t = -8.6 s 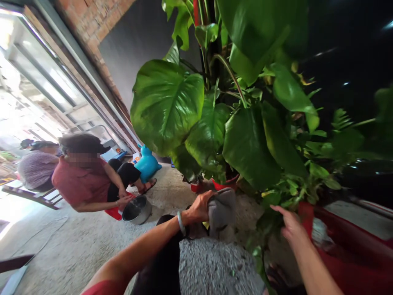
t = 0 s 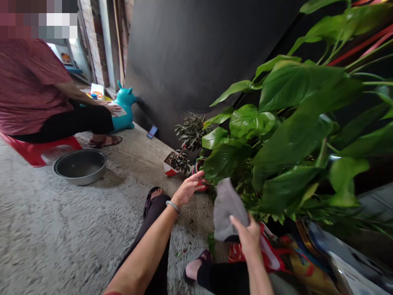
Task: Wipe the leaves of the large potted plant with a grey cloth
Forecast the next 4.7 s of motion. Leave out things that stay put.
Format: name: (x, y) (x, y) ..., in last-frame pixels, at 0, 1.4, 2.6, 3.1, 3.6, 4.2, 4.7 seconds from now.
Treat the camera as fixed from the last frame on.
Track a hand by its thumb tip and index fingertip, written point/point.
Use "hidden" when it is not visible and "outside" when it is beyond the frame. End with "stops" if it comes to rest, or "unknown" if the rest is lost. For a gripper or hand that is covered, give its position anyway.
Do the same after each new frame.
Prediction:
grey cloth with yellow lining: (228, 211) (204, 200) (223, 221) (212, 208) (253, 196) (280, 228) (314, 224)
left hand: (198, 183)/(202, 172) (188, 178)/(187, 176) (191, 184)/(189, 182) (186, 186)/(184, 184) (195, 197)/(194, 193) (172, 211)/(175, 208) (175, 213)/(176, 209)
right hand: (233, 211)/(238, 208) (208, 191)/(211, 191) (229, 214)/(232, 209) (225, 205)/(224, 193) (267, 207)/(270, 194) (293, 228)/(290, 215) (316, 232)/(317, 224)

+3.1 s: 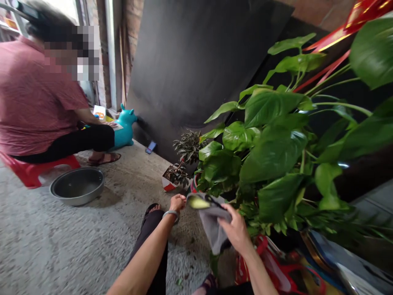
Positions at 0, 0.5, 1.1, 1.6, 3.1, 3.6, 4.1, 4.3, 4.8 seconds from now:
grey cloth with yellow lining: (212, 220) (249, 205) (279, 237) (311, 231) (387, 235) (356, 260) (351, 285) outside outside
left hand: (186, 199)/(184, 198) (195, 211)/(194, 207) (173, 227)/(175, 224) (175, 229)/(177, 225) (164, 215)/(162, 216) (237, 221)/(242, 216) (266, 220)/(265, 205) (252, 214)/(252, 195) (253, 225)/(258, 204)
right hand: (225, 216)/(223, 204) (263, 215)/(265, 202) (291, 235)/(287, 223) (314, 239)/(315, 231) (388, 250)/outside (375, 275)/(378, 270) outside/(374, 287) outside outside

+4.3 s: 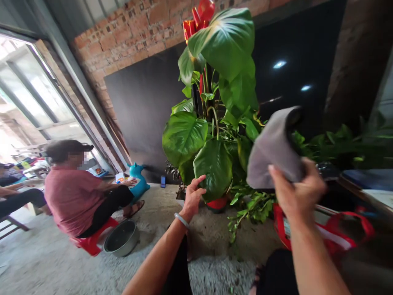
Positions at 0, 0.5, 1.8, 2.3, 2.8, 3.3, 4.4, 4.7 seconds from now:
grey cloth with yellow lining: (276, 152) (273, 138) (236, 172) (253, 164) (264, 165) (261, 177) (241, 212) (253, 156)
right hand: (270, 167)/(284, 156) (270, 160)/(287, 146) (242, 169)/(248, 167) (257, 162)/(265, 162) (270, 163)/(277, 163) (265, 176)/(272, 172) (246, 201)/(249, 197) (251, 165)/(265, 157)

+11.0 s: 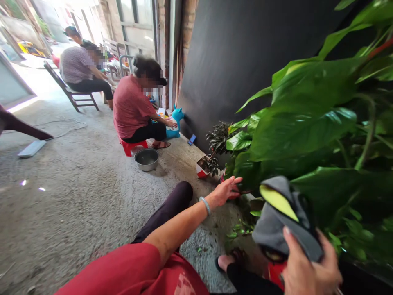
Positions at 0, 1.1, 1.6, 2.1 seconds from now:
grey cloth with yellow lining: (285, 219) (248, 214) (247, 223) (232, 211)
left hand: (234, 176)/(243, 179) (224, 183)/(225, 181) unknown
right hand: (283, 225)/(306, 225) (256, 217)/(260, 211) (254, 222)/(257, 222) (237, 206)/(242, 206)

